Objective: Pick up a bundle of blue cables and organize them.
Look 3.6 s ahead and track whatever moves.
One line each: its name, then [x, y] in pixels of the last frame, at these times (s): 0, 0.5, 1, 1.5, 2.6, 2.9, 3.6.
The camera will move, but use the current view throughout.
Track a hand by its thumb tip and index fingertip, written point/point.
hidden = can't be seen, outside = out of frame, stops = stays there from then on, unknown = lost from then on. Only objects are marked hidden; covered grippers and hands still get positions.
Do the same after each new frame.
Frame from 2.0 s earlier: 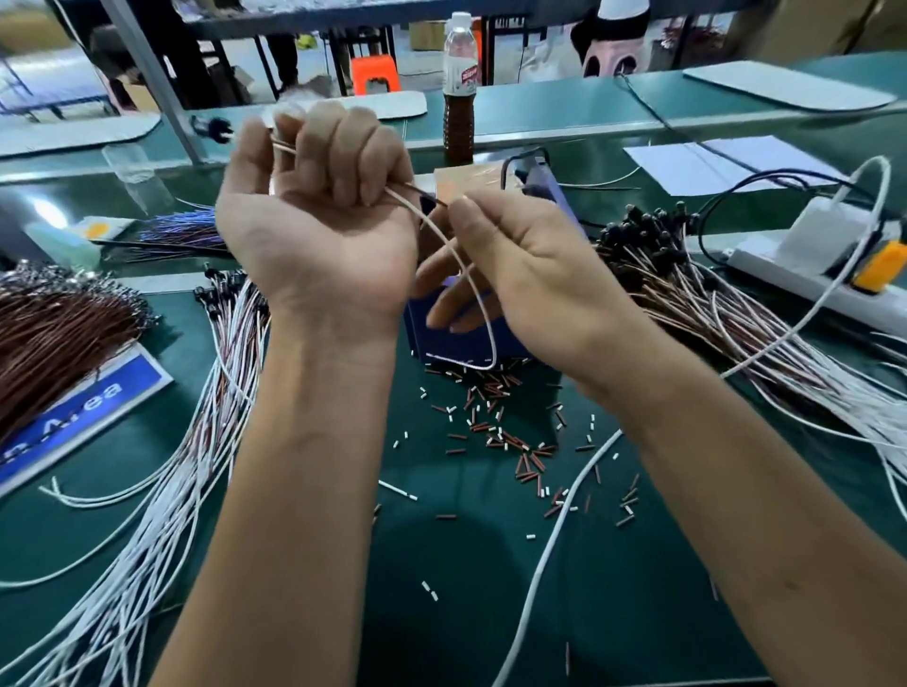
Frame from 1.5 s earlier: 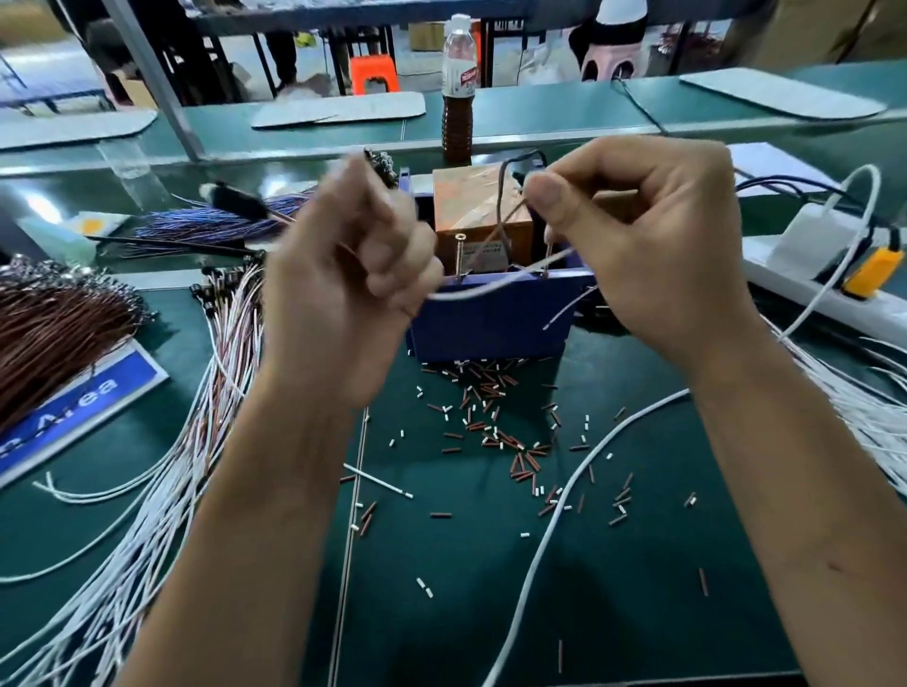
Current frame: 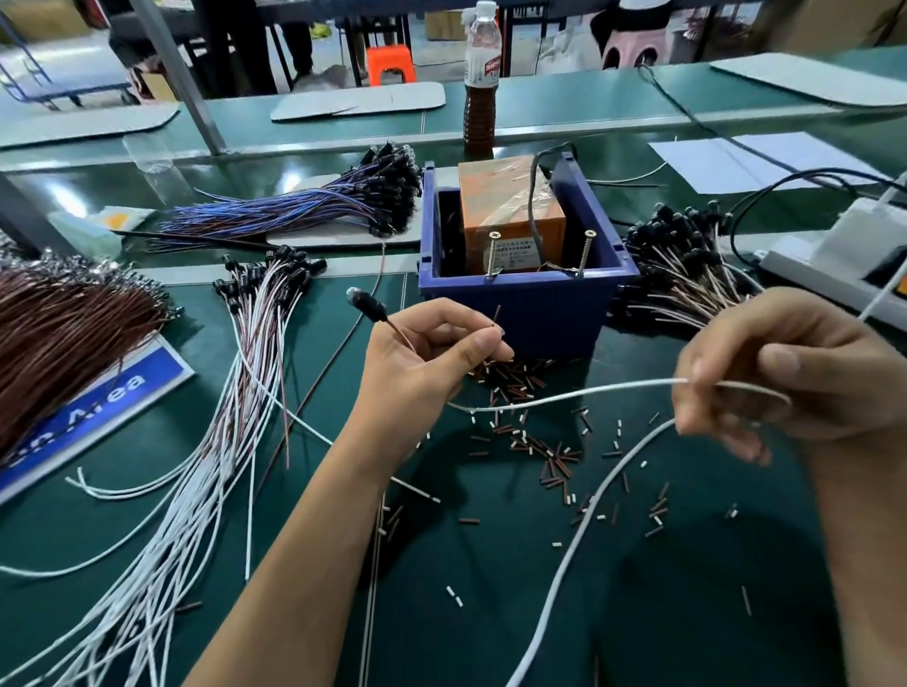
white and brown wire with black bulb socket: [517, 405] [467, 522] [453, 563] [478, 565] [533, 403] [545, 411] [539, 421]
left hand: [494, 337]/[496, 339] [523, 361]/[519, 369] [513, 367]/[509, 383] [510, 370]/[516, 388] [476, 277]/[474, 287] [472, 275]/[485, 290] [473, 282]/[488, 292]
right hand: [738, 366]/[671, 384] [515, 395]/[508, 430] [559, 321]/[536, 338] [553, 332]/[560, 320] [626, 278]/[611, 272] [640, 286]/[618, 268] [615, 293]/[599, 265]

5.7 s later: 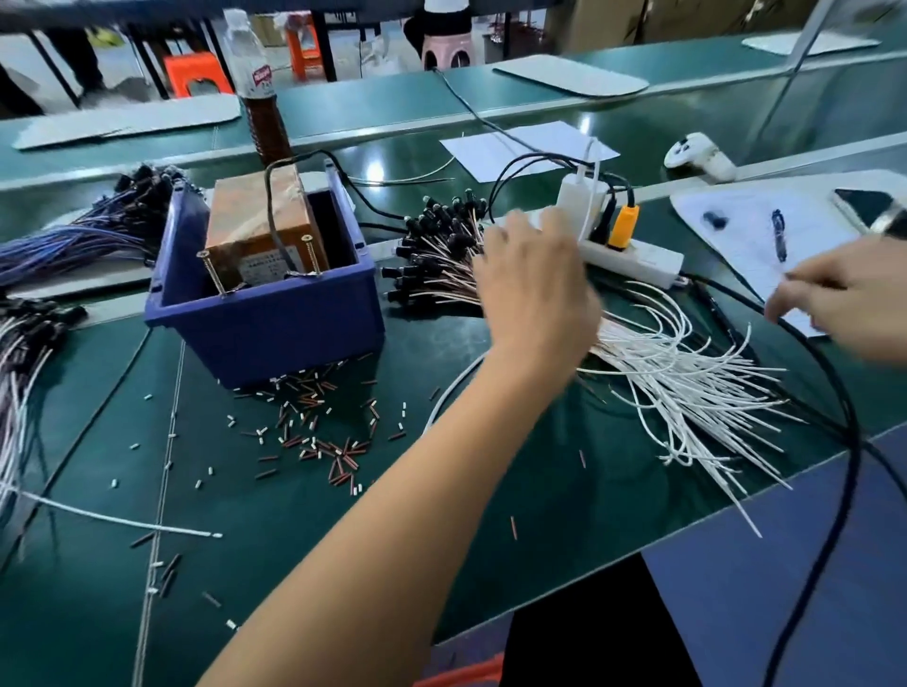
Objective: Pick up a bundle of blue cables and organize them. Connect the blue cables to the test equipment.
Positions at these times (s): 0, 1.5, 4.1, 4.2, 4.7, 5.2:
white and brown wire with black bulb socket: [787, 276] [512, 265] hidden hidden hidden hidden
white and brown wire with black bulb socket: hidden hidden [197, 309] [226, 368] [314, 358] [332, 368]
left hand: [573, 268]/[554, 248] [491, 324]/[505, 295] [17, 239]/[46, 273] [87, 278]/[104, 316] [317, 363]/[311, 359] [309, 377]/[307, 380]
right hand: [781, 280]/[776, 319] [518, 260]/[518, 264] [252, 304]/[257, 296] [310, 359]/[303, 351] [326, 372]/[328, 358] [335, 353]/[329, 351]

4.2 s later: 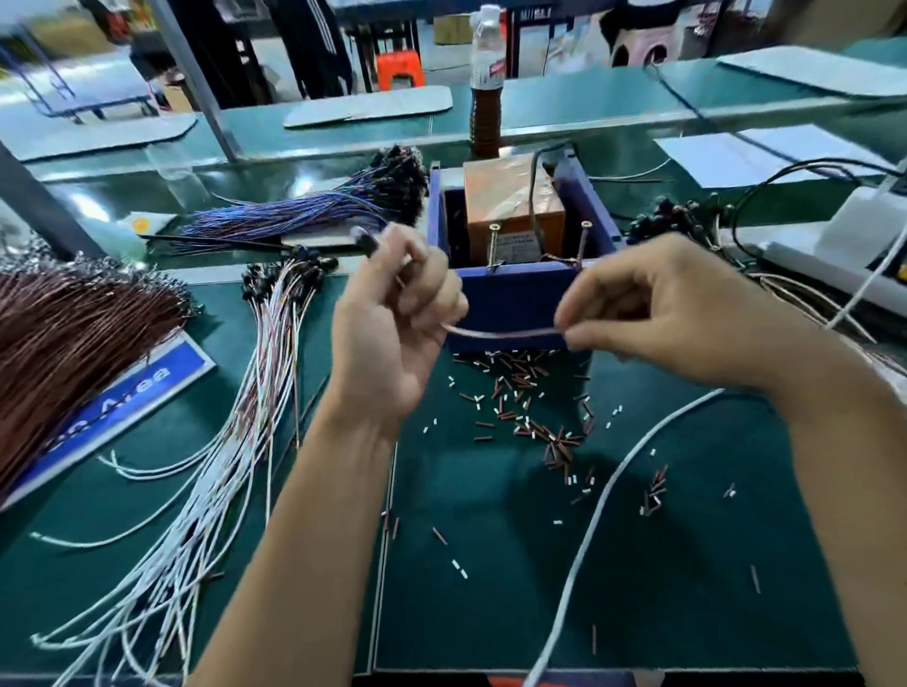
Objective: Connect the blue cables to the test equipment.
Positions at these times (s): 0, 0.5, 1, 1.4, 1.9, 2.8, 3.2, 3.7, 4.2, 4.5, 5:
white and brown wire with black bulb socket: [496, 334] [549, 342] [561, 355] [556, 340] [539, 392] [561, 510] [570, 459] [570, 431] [549, 407] [546, 415] [547, 425]
left hand: [410, 235]/[420, 269] [552, 347]/[545, 343] [536, 359]/[535, 361] [505, 345]/[502, 355] [521, 325]/[529, 333] [533, 349]/[540, 369] [521, 319]/[534, 334] [511, 307]/[526, 316] [455, 280]/[451, 290] [455, 293]/[452, 282] [460, 295]/[464, 278]
right hand: [566, 342]/[566, 333] [555, 358]/[564, 345] [566, 341]/[563, 338] [609, 324]/[596, 318] [649, 306]/[618, 326] [552, 325]/[539, 339] [537, 328]/[527, 337] [557, 331]/[542, 304] [628, 267]/[611, 280] [635, 270]/[618, 252] [621, 290]/[596, 272]

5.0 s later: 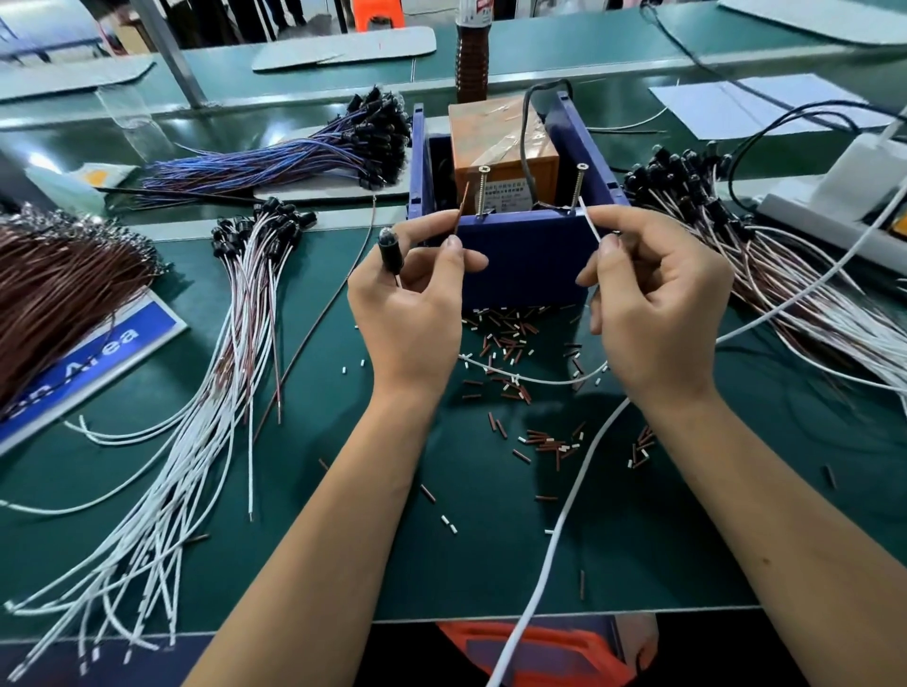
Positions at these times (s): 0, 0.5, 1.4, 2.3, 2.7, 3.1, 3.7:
white and brown wire with black bulb socket: [536, 380] [537, 381] outside outside [865, 207] hidden hidden
left hand: [446, 245]/[449, 226] [457, 248]/[466, 234] outside [856, 260]/[808, 256] [869, 200]/[859, 210] [787, 265]/[759, 289] [433, 286]/[422, 328]
right hand: [615, 238]/[589, 219] [613, 240]/[586, 220] outside outside [850, 228]/[829, 257] [886, 239]/[865, 234] [521, 215]/[542, 198]

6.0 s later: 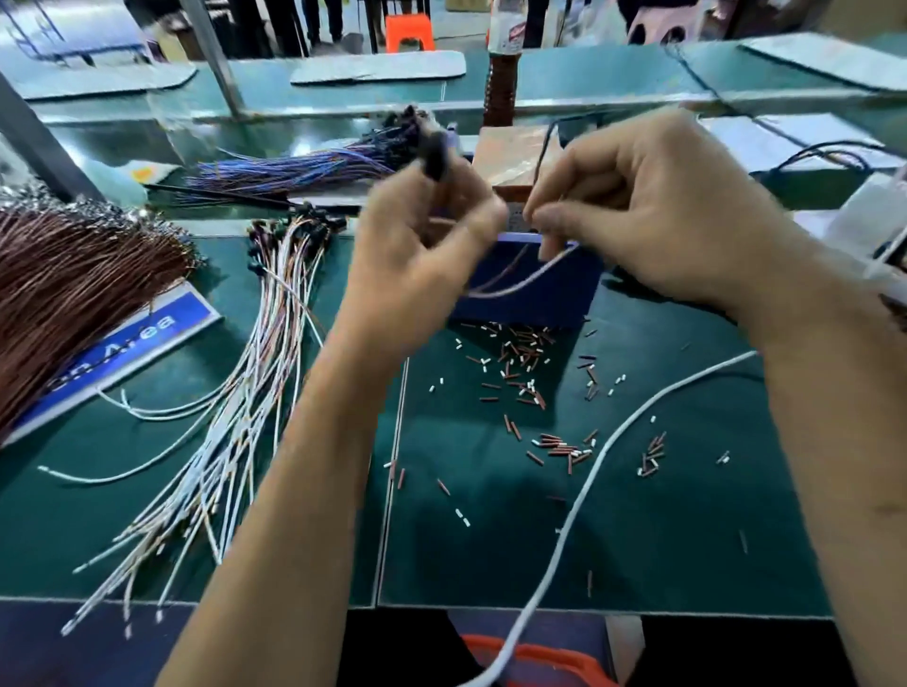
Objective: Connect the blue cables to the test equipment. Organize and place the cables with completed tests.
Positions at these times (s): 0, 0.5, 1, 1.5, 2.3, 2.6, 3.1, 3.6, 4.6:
white and brown wire with black bulb socket: [499, 292] [533, 374] [536, 393] [499, 468] [517, 468] [513, 471] [508, 473] [546, 441] [526, 378]
left hand: [485, 209]/[480, 224] [526, 341]/[527, 348] [506, 305]/[506, 312] [514, 293]/[523, 304] [518, 294]/[535, 310] [520, 304]/[529, 319] [510, 303]/[517, 318] [515, 283]/[530, 288] [455, 251]/[450, 243]
right hand: [538, 223]/[535, 223] [557, 317]/[568, 310] [652, 353]/[617, 367] [515, 363]/[503, 395] [522, 353]/[522, 390] [566, 298]/[563, 293] [581, 281]/[579, 289] [520, 334]/[520, 305] [610, 249]/[603, 228]

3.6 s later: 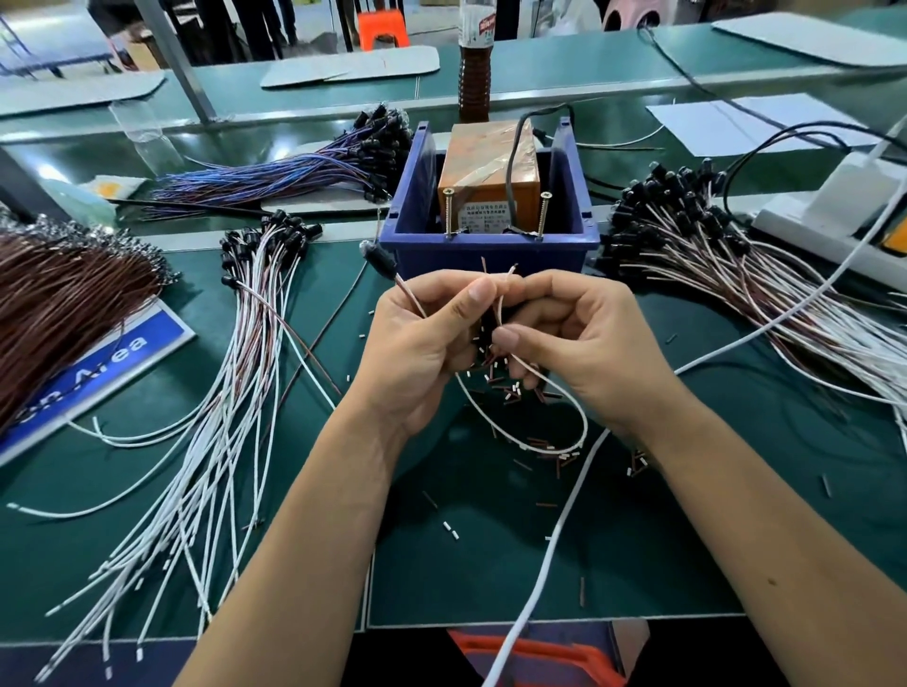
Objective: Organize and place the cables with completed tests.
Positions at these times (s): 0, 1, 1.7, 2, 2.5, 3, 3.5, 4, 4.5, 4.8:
white and brown wire with black bulb socket: [531, 448] [510, 382] [532, 376] [531, 375] [531, 376] [528, 378] [545, 370] [874, 262] outside outside
left hand: [491, 287]/[507, 291] [429, 257]/[423, 249] [464, 255]/[467, 251] [465, 252]/[470, 249] [464, 252]/[469, 252] [463, 251]/[467, 250] [472, 245]/[479, 235] outside outside [882, 269]/[828, 332]
right hand: [499, 339]/[499, 309] [588, 247]/[579, 225] [612, 234]/[599, 233] [605, 234]/[590, 224] [602, 245]/[588, 214] [601, 245]/[589, 219] [633, 227]/[624, 197] outside outside outside

